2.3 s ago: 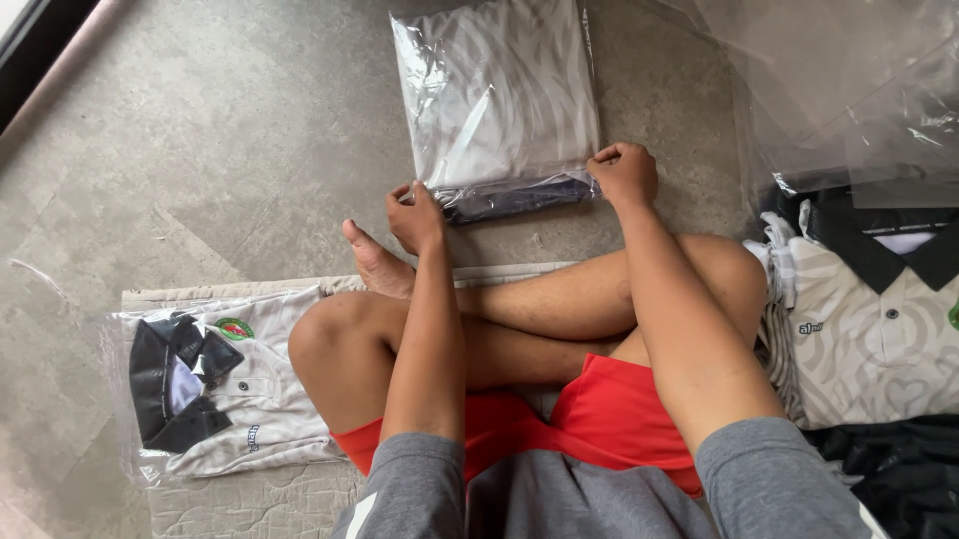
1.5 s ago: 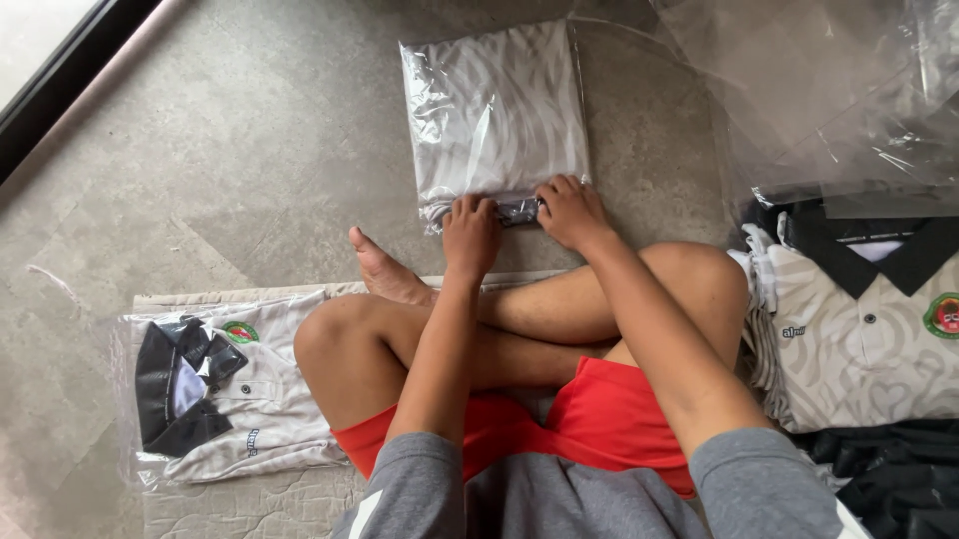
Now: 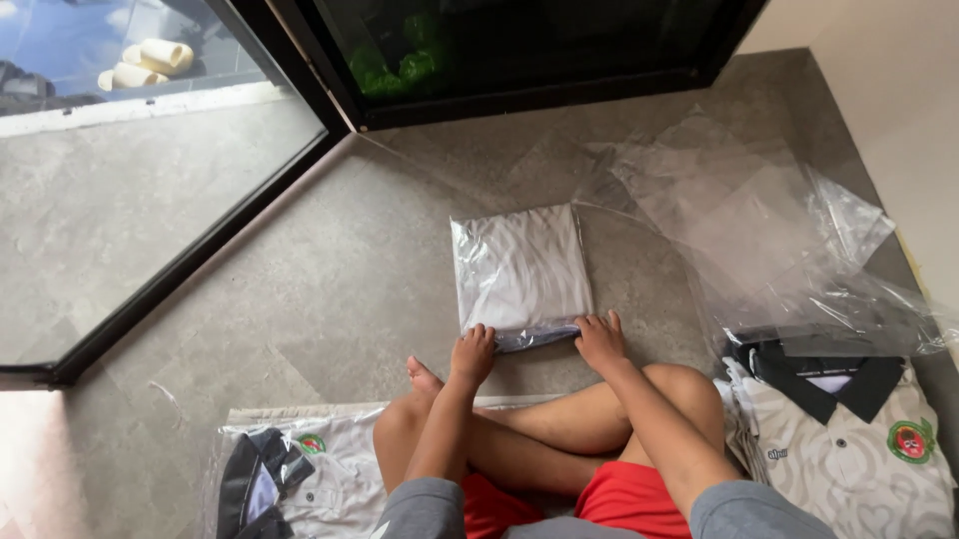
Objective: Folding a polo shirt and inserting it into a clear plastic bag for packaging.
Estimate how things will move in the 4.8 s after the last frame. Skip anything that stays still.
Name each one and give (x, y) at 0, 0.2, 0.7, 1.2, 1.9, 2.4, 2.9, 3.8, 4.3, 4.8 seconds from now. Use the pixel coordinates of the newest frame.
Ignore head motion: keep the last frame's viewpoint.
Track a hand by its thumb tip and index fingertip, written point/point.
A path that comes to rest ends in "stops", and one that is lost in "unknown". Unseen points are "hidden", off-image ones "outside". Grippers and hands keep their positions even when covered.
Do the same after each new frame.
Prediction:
white polo shirt with black collar in clear plastic bag: (521, 275) (520, 270) (518, 309) (519, 323) (517, 309) (522, 313) (522, 325) (282, 410) (288, 537) outside
left hand: (488, 350)/(485, 334) (487, 342)/(480, 324) (478, 325)/(463, 319) (460, 327)/(435, 327) (476, 331)/(455, 333) (475, 327)/(456, 322) (479, 320)/(471, 318) (254, 479)/(235, 470) outside outside
right hand: (579, 334)/(580, 322) (581, 330)/(583, 322) (595, 321)/(599, 325) (586, 302)/(607, 298) (569, 327)/(590, 314) (571, 332)/(592, 313) (559, 327)/(572, 321) (351, 399)/(349, 380) (341, 493)/(328, 456) (333, 491)/(341, 455)

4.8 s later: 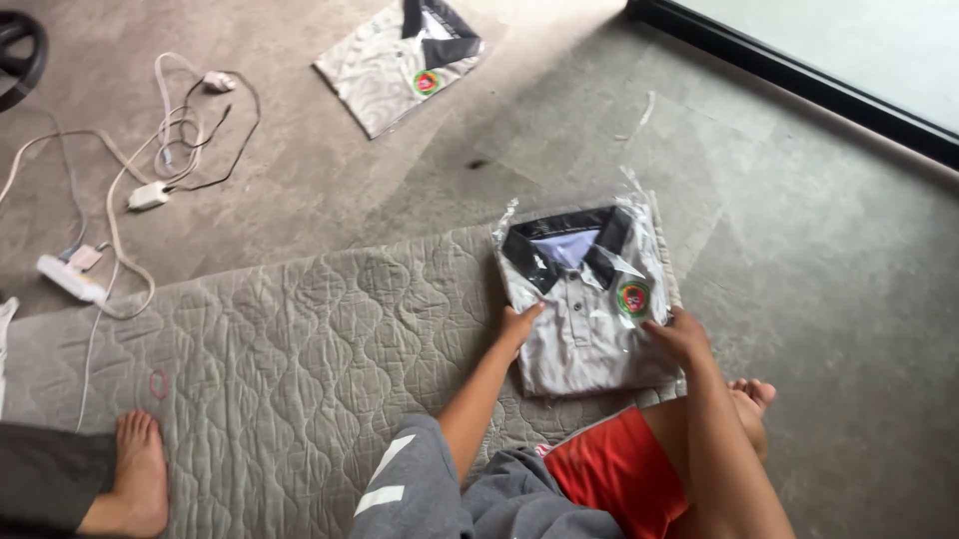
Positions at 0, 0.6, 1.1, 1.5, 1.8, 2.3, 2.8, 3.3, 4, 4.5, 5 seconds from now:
white polo shirt with black collar in clear plastic bag: (581, 302) (496, 343) (499, 347) (499, 355) (506, 353) (497, 345) (498, 363) (503, 335) (507, 348) (498, 333) (496, 326)
left hand: (550, 305)/(525, 310) (458, 345)/(434, 346) (432, 333)/(420, 333) (472, 352)/(453, 322) (478, 354)/(465, 323) (471, 354)/(455, 322) (483, 378)/(462, 335) (484, 385)/(470, 345) (488, 391)/(474, 350) (484, 385)/(472, 346) (485, 383)/(473, 342)
right hand: (646, 324)/(670, 313) (554, 368)/(570, 350) (564, 364)/(570, 360) (539, 354)/(556, 318) (518, 346)/(532, 309) (513, 347)/(525, 310) (517, 390)/(526, 349) (515, 377)/(523, 338) (516, 359)/(524, 321) (518, 317)/(526, 283) (487, 331)/(487, 293)

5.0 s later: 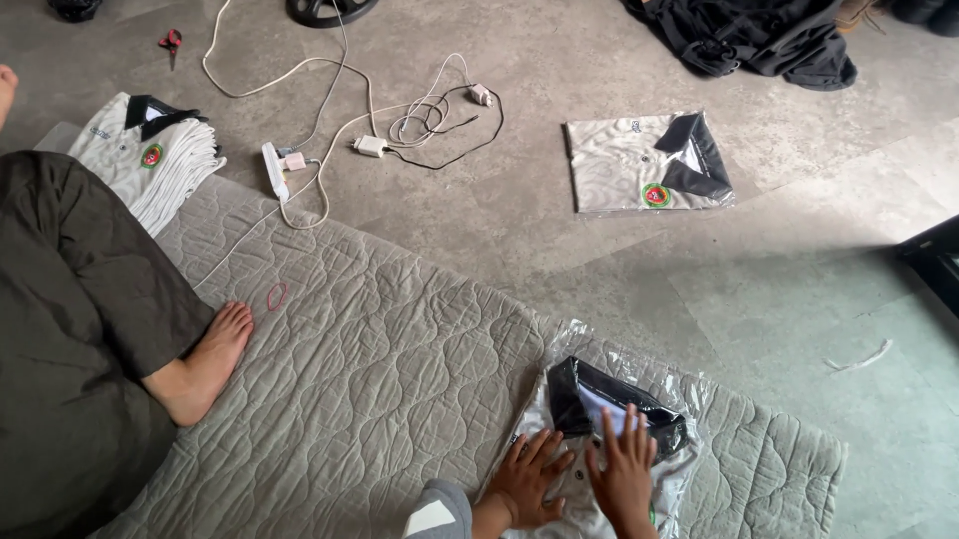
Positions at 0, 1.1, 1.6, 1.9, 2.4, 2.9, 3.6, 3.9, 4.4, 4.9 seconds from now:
right hand: (589, 446)/(611, 410) (600, 481)/(635, 447) (601, 479)/(636, 450) (607, 480)/(646, 452) (609, 485)/(647, 456) (606, 483)/(643, 456) (618, 474)/(652, 450) stops

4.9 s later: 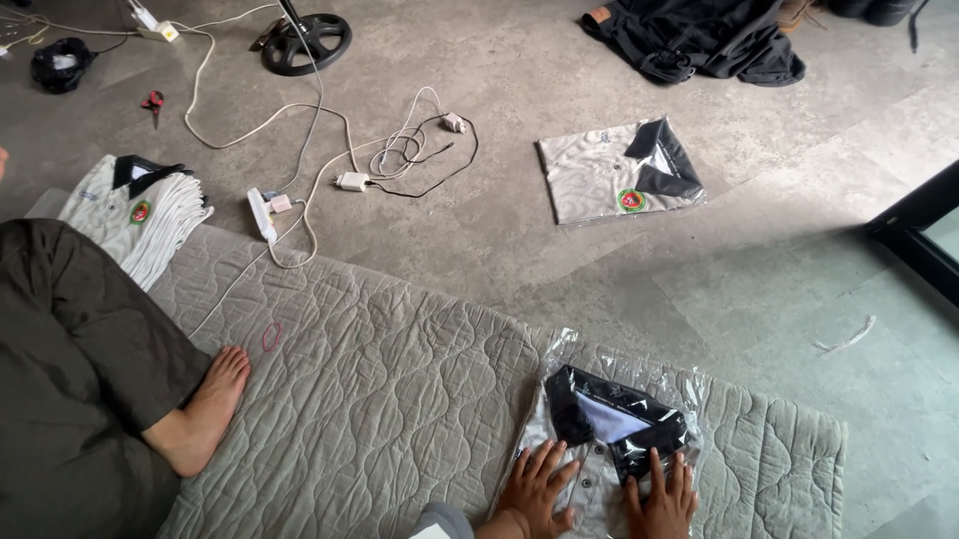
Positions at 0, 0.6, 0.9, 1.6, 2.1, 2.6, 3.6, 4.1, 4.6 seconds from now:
white polo shirt with black collar in clear plastic bag: (608, 452) (598, 466) (603, 467) (593, 475) (595, 476) outside hidden hidden hidden
left hand: (573, 508)/(574, 459) (566, 507)/(568, 457) (568, 512)/(570, 460) (560, 472)/(566, 435) (564, 481)/(566, 436) outside/(639, 509) outside outside outside
right hand: (626, 483)/(654, 451) (636, 495)/(670, 465) (635, 495)/(670, 469) (620, 497)/(654, 468) (620, 498)/(653, 467) outside outside outside outside

